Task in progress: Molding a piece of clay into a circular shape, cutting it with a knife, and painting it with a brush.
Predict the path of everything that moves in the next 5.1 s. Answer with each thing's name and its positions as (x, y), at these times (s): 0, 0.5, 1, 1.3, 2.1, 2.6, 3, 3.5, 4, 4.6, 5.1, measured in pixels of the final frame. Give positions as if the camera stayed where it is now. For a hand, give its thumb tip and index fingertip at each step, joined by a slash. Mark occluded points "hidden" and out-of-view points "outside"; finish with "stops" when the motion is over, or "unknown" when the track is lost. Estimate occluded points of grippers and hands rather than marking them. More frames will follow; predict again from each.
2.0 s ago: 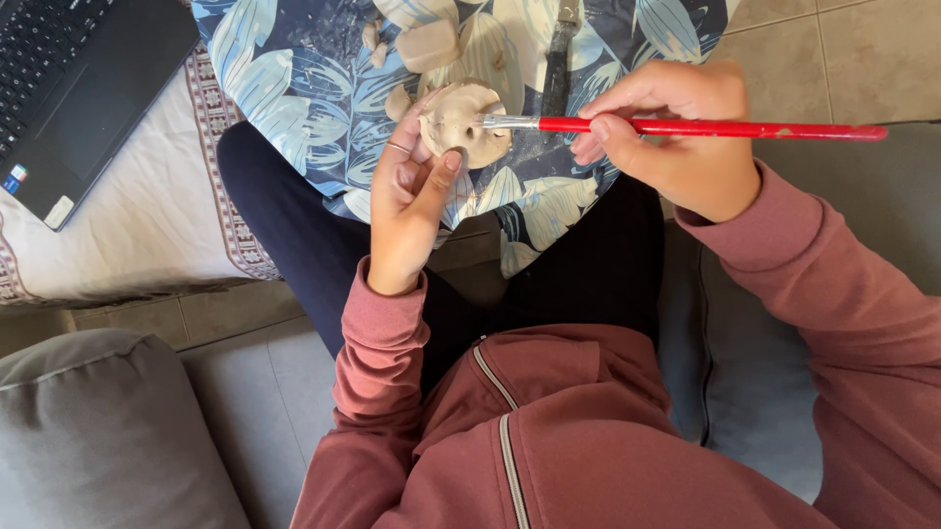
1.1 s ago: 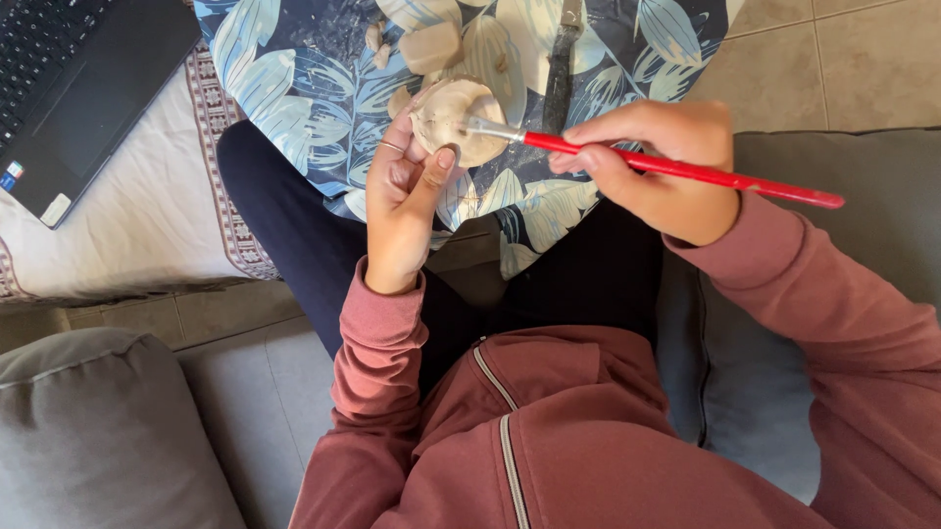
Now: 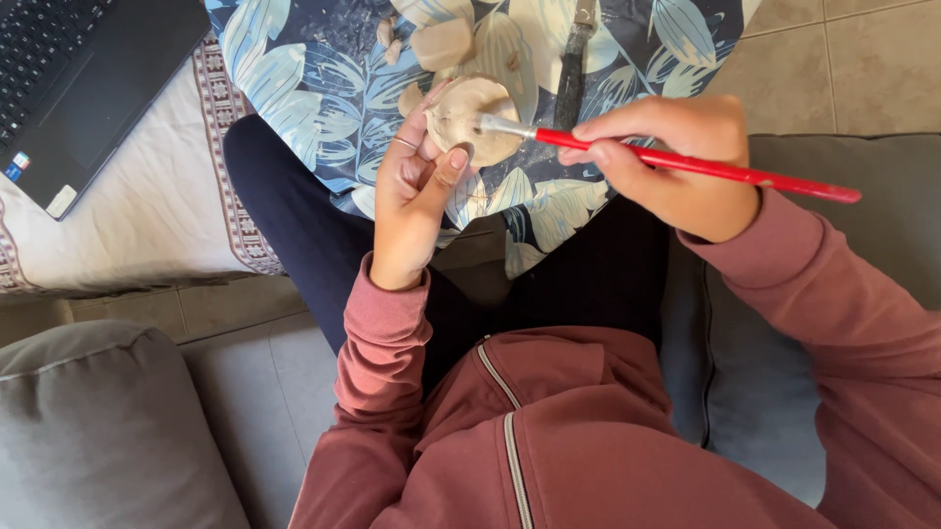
round clay piece with a hole: (475, 122) (472, 121) (469, 119) (476, 126) (510, 150) (512, 148) (502, 147) (490, 137) (480, 122) (474, 116) (466, 115)
red paintbrush: (669, 160) (698, 168) (678, 191) (683, 169) (730, 102) (732, 91) (728, 88) (734, 76) (696, 181) (609, 224) (612, 229)
left hand: (468, 157)/(444, 88) (466, 160)/(440, 90) (463, 158)/(439, 93) (471, 165)/(450, 100) (501, 187)/(503, 117) (503, 186)/(503, 119) (495, 185)/(491, 111) (480, 177)/(468, 108) (455, 180)/(458, 95) (446, 177)/(445, 90) (433, 177)/(435, 101)
right hand: (592, 149)/(585, 135) (617, 143)/(610, 137) (593, 181)/(587, 167) (596, 168)/(595, 146) (628, 133)/(619, 119) (641, 117)/(633, 107) (644, 107)/(644, 102) (649, 94)/(647, 88) (614, 167)/(608, 138) (570, 204)/(553, 183) (577, 206)/(554, 191)

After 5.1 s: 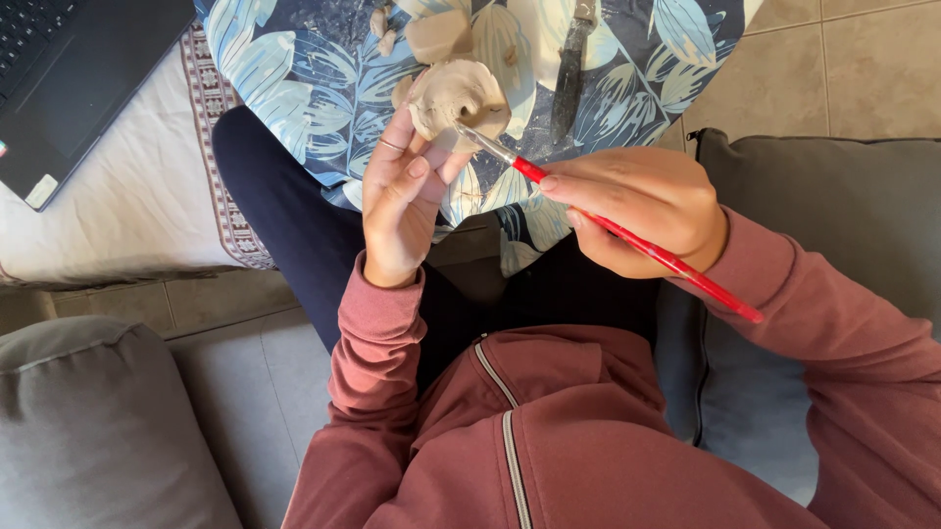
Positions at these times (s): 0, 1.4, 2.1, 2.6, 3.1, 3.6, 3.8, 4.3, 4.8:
round clay piece with a hole: (459, 104) (471, 126) (493, 145) (481, 141) (465, 119) (474, 115) (471, 113) (462, 110) (458, 113)
red paintbrush: (609, 225) (691, 202) (698, 177) (706, 174) (654, 238) (608, 251) (584, 251) (567, 241) (613, 246)
left hand: (424, 169)/(426, 89) (446, 160)/(445, 94) (464, 168)/(475, 109) (451, 166)/(453, 102) (443, 158)/(430, 90) (456, 163)/(438, 100) (456, 165)/(432, 100) (436, 151)/(420, 87) (429, 152)/(418, 86)
right hand: (573, 201)/(550, 185) (620, 186)/(607, 162) (616, 170)/(598, 156) (629, 160)/(612, 146) (595, 197)/(582, 178) (573, 210)/(560, 196) (558, 216)/(543, 201) (553, 215)/(532, 208) (590, 225)/(558, 211)

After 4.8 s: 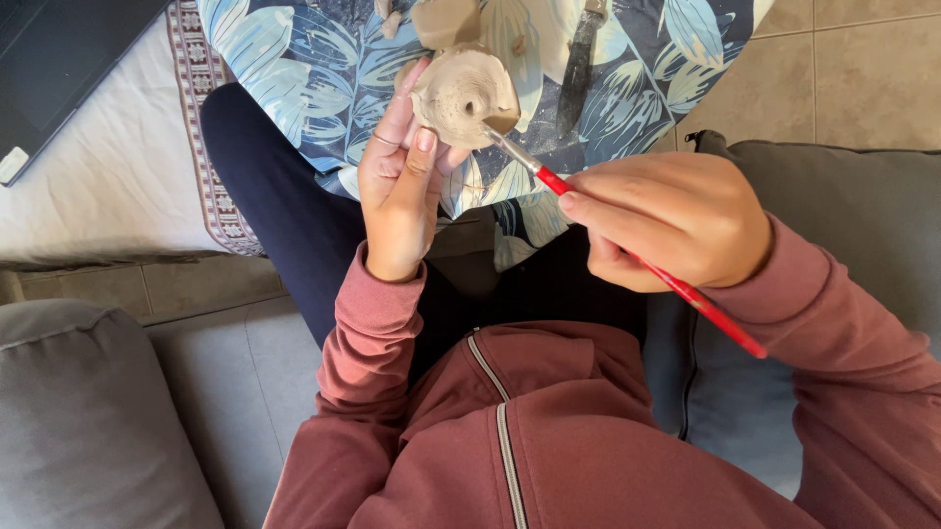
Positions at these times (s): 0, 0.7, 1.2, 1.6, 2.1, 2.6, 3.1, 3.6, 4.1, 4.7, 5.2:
round clay piece with a hole: (466, 98) (494, 130) (515, 153) (511, 149) (499, 132) (492, 121) (482, 115) (489, 104) (490, 98) (474, 97) (456, 88)
red paintbrush: (623, 241) (688, 221) (715, 177) (718, 181) (703, 232) (663, 249) (642, 286) (607, 245) (592, 242) (552, 229) (578, 234)
left hand: (435, 137)/(425, 68) (456, 144)/(455, 79) (478, 158)/(494, 105) (473, 158)/(490, 103) (464, 152)/(467, 93) (457, 143)/(453, 83) (448, 141)/(442, 84) (467, 152)/(454, 85) (470, 146)/(457, 91) (428, 133)/(432, 80) (412, 126)/(410, 68)
right hand: (600, 219)/(572, 202) (637, 187)/(614, 174) (627, 171)/(614, 161) (628, 168)/(621, 154) (621, 165)/(612, 167) (616, 175)/(599, 180) (590, 216)/(575, 218) (574, 211)/(564, 196) (575, 230)/(551, 201) (542, 218)/(524, 210) (562, 225)/(530, 210)

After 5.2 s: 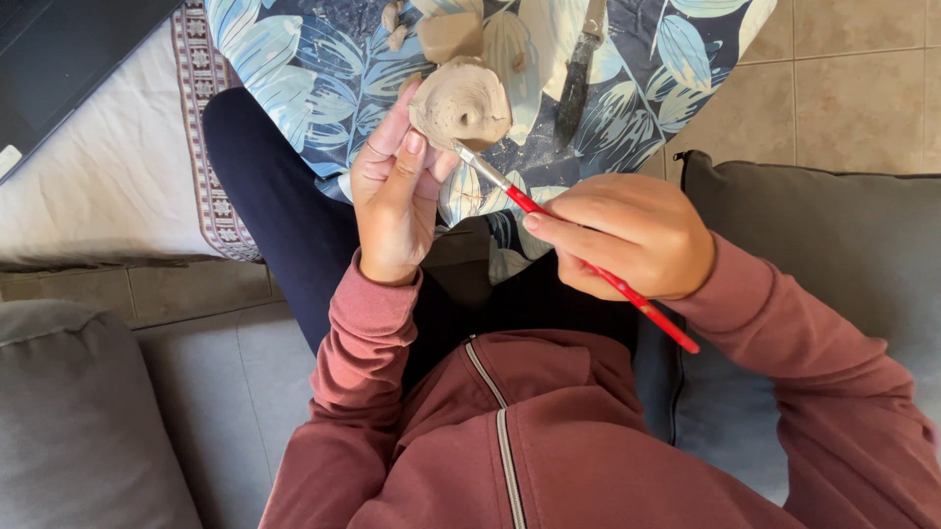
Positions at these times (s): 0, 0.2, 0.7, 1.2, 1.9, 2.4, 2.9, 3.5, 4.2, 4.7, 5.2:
round clay piece with a hole: (460, 107) (453, 104) (472, 118) (497, 139) (488, 132) (479, 122) (473, 123) (474, 128) (481, 130) (477, 136) (467, 143)
red paintbrush: (576, 248) (605, 250) (661, 238) (629, 222) (651, 222) (635, 240) (667, 255) (668, 227) (651, 251) (693, 208) (680, 188)
left hand: (417, 142)/(417, 87) (413, 139)/(410, 83) (428, 139)/(433, 90) (456, 146)/(463, 97) (451, 147)/(451, 100) (441, 145)/(437, 97) (431, 147)/(429, 100) (432, 146)/(409, 80) (441, 144)/(437, 94) (447, 145)/(435, 95) (516, 165)/(418, 93)
right hand: (561, 239)/(532, 223) (578, 231)/(546, 216) (617, 199)/(593, 195) (595, 203)/(566, 192) (617, 184)/(589, 175) (606, 203)/(583, 185) (615, 225)/(598, 198) (627, 198)/(603, 191) (625, 224)/(587, 217) (636, 185)/(615, 175) (623, 184)/(604, 166)

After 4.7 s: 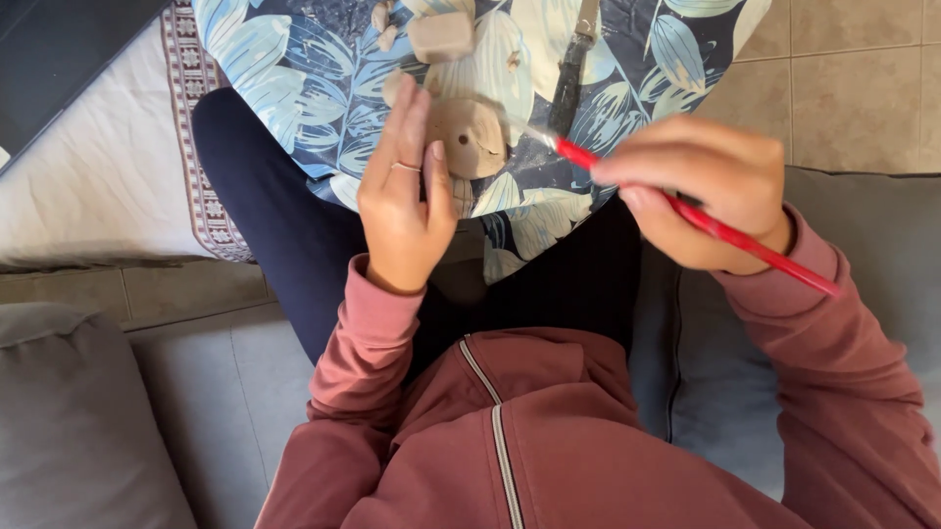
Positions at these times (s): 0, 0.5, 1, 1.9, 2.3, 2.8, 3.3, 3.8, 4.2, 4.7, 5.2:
red paintbrush: (679, 209) (660, 190) (663, 183) (652, 186) (619, 186) (669, 173) (687, 94) (617, 81) (578, 186) (678, 134) (632, 194)
left hand: (436, 145)/(424, 95) (505, 166)/(407, 93) (503, 167)/(405, 100) (509, 161)/(416, 95) (507, 160)/(419, 96) (510, 158)/(420, 93) (511, 156)/(418, 96) (502, 167)/(402, 94) (517, 161)/(378, 87) (508, 158)/(388, 89) (505, 157)/(399, 86)
right hand: (623, 186)/(604, 175) (611, 185)/(592, 167) (629, 176)/(609, 158) (614, 178)/(594, 162) (592, 184)/(576, 163) (634, 165)/(613, 146) (629, 87)/(660, 77) (562, 73)/(544, 77) (519, 163)/(507, 151) (616, 114)/(602, 107) (561, 160)/(555, 159)

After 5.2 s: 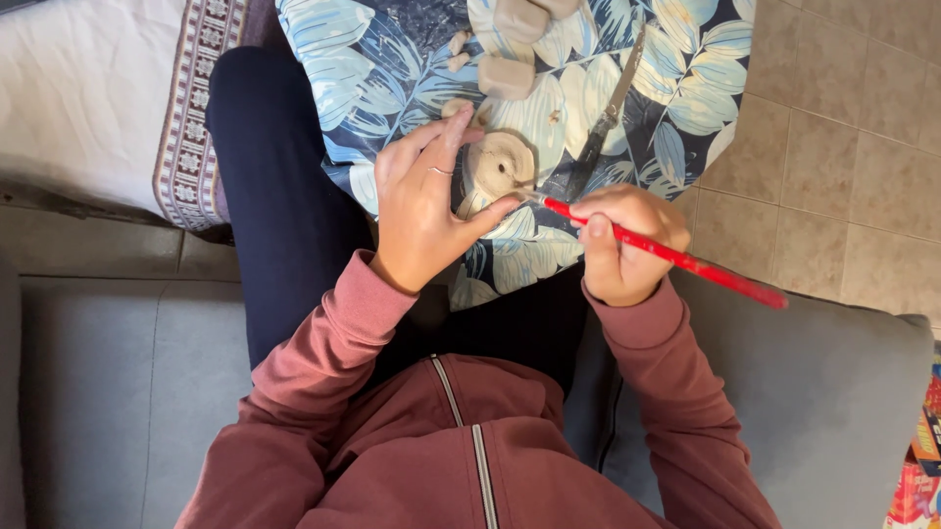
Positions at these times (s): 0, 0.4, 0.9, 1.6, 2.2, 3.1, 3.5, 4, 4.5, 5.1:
red paintbrush: (651, 247) (653, 229) (706, 206) (658, 145) (579, 119) stops
left hand: (521, 197)/(466, 108) (523, 193)/(475, 109) (525, 195)/(480, 112) (534, 207)/(493, 111) (534, 214)/(509, 136) (528, 207)/(493, 148) (527, 214)/(492, 140) (512, 216)/(492, 147) stops
right hand: (586, 211)/(577, 209) (595, 199)/(584, 192) (643, 186)/(621, 179) (624, 132)/(625, 106) (598, 153)/(552, 108) (542, 199)/(487, 190) (568, 199)/(522, 160) (531, 201)/(490, 158) (529, 218)/(472, 188) (553, 232)/(521, 204)

